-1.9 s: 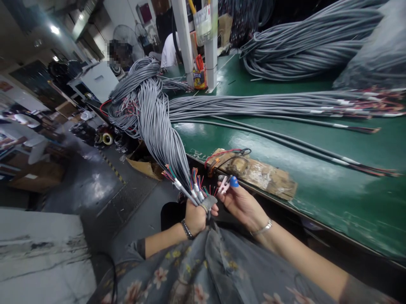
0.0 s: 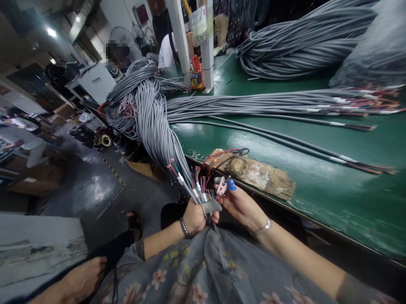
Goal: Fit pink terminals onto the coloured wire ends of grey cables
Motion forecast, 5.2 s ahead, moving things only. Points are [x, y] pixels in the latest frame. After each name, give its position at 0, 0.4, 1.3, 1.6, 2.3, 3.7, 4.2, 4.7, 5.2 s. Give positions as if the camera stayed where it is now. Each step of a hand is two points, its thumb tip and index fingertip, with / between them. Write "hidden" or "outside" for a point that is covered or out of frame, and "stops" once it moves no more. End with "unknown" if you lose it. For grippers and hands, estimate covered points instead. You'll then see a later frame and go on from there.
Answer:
bunch of grey cables with coloured wire ends: [197, 194] [196, 197] [201, 208] [197, 205] [199, 202] [198, 200] [195, 199] stops
left hand: [220, 199]/[215, 209] [219, 204]/[213, 214] [231, 228]/[221, 233] [222, 218]/[224, 231] [230, 219]/[222, 220] [224, 206]/[217, 220] [218, 202]/[215, 216] [216, 202]/[212, 217] [218, 205]/[212, 219]
right hand: [228, 181]/[218, 182] [233, 183]/[222, 188] [217, 214]/[214, 216] [223, 212]/[223, 214] [218, 209]/[226, 213] [216, 203]/[219, 207] [217, 202]/[222, 208] [219, 203]/[220, 204] [228, 193]/[229, 196]

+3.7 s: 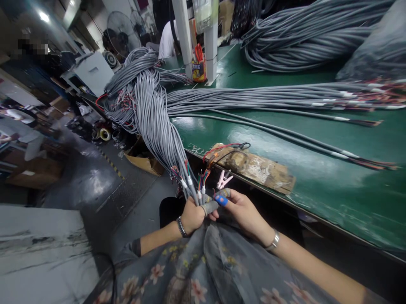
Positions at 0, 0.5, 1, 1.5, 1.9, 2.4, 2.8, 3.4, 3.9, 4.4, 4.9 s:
bunch of grey cables with coloured wire ends: [197, 194] [194, 193] [194, 191] [194, 192] [198, 194] [194, 192] [196, 185] [195, 188] [194, 188] stops
left hand: [223, 200]/[216, 213] [217, 196]/[214, 209] [215, 196]/[210, 210] [217, 199]/[211, 212] [223, 201]/[213, 215] [221, 202]/[212, 213] [221, 195]/[213, 203] [222, 198]/[213, 210] [219, 194]/[213, 205] [220, 196]/[213, 207] [216, 194]/[210, 202]
right hand: [215, 196]/[218, 201] [216, 195]/[221, 202] [218, 197]/[219, 198] [227, 188]/[227, 190] [212, 198]/[217, 193] [234, 177]/[222, 185] [234, 173]/[217, 182] [231, 171]/[219, 181] [228, 175]/[220, 181] stops

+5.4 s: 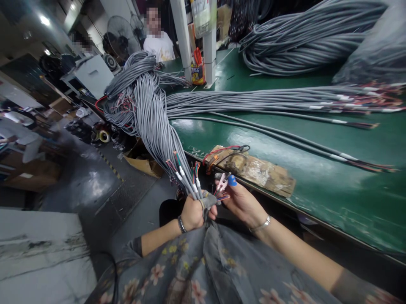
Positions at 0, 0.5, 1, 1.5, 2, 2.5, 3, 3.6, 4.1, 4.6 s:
bunch of grey cables with coloured wire ends: [193, 189] [191, 193] [192, 192] [192, 192] [191, 192] [191, 190] [193, 191] [192, 190] [192, 192] [191, 198]
left hand: [218, 197]/[213, 203] [217, 199]/[211, 209] [217, 194]/[212, 205] [216, 196]/[210, 206] [215, 195]/[210, 203] [215, 194]/[211, 200] [218, 195]/[213, 203] [216, 194]/[212, 202] [217, 195]/[212, 204] [213, 201]/[210, 212]
right hand: [229, 177]/[218, 182] [231, 175]/[220, 180] [231, 178]/[219, 179] [234, 176]/[220, 180] [231, 178]/[221, 181] [229, 178]/[221, 179] [230, 179]/[222, 182] [230, 178]/[220, 182] [231, 178]/[220, 181] [221, 201]/[215, 200]

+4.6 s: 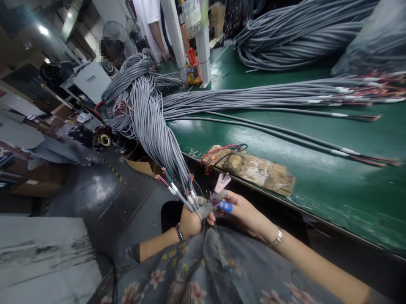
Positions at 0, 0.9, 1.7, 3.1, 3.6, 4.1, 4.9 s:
bunch of grey cables with coloured wire ends: [190, 200] [190, 195] [195, 194] [192, 193] [193, 194] [192, 199] [192, 200]
left hand: [212, 202]/[209, 214] [214, 199]/[210, 207] [221, 199]/[215, 207] [216, 195]/[212, 204] [217, 197]/[212, 206] [216, 201]/[212, 211] [217, 203]/[215, 217]
right hand: [219, 202]/[214, 202] [229, 187]/[222, 197] [231, 174]/[218, 184] [231, 178]/[215, 187] [230, 176]/[217, 180] [230, 192]/[217, 198] [212, 201]/[217, 207]

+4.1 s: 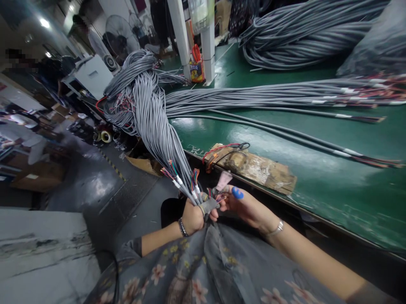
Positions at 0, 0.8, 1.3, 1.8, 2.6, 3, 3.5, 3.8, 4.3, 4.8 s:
left hand: [217, 198]/[212, 208] [218, 200]/[215, 214] [216, 197]/[214, 205] [220, 195]/[218, 202] [221, 198]/[217, 207] [218, 194]/[215, 202] stops
right hand: [231, 189]/[218, 195] [213, 197]/[218, 203] [231, 175]/[218, 182] [232, 176]/[229, 188] [230, 174]/[218, 179] [228, 177]/[221, 183] [227, 176]/[218, 180] [234, 176]/[221, 186] [230, 175]/[218, 178] [228, 176]/[219, 180]

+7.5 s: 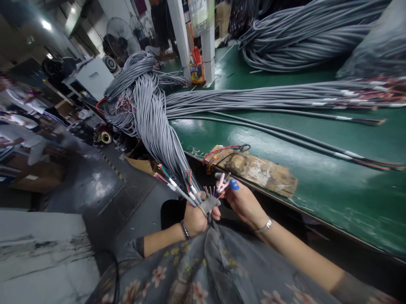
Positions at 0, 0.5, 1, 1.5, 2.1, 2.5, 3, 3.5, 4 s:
bunch of grey cables with coloured wire ends: [192, 196] [192, 195] [192, 196] [189, 196] [191, 195] [192, 196] [194, 200] [197, 199] [198, 212]
left hand: [217, 195]/[215, 203] [218, 195]/[214, 204] [217, 195]/[214, 205] [214, 193]/[210, 201] [216, 192]/[213, 201] [216, 194]/[211, 202] [220, 201]/[215, 209] [226, 206]/[223, 206] [231, 220]/[230, 213]
right hand: [231, 180]/[219, 186] [232, 177]/[214, 183] [235, 174]/[219, 179] [227, 177]/[220, 181] [231, 176]/[218, 181] [239, 177]/[221, 183] [246, 188]/[233, 190] [250, 207]/[239, 205] [227, 239]/[221, 227]

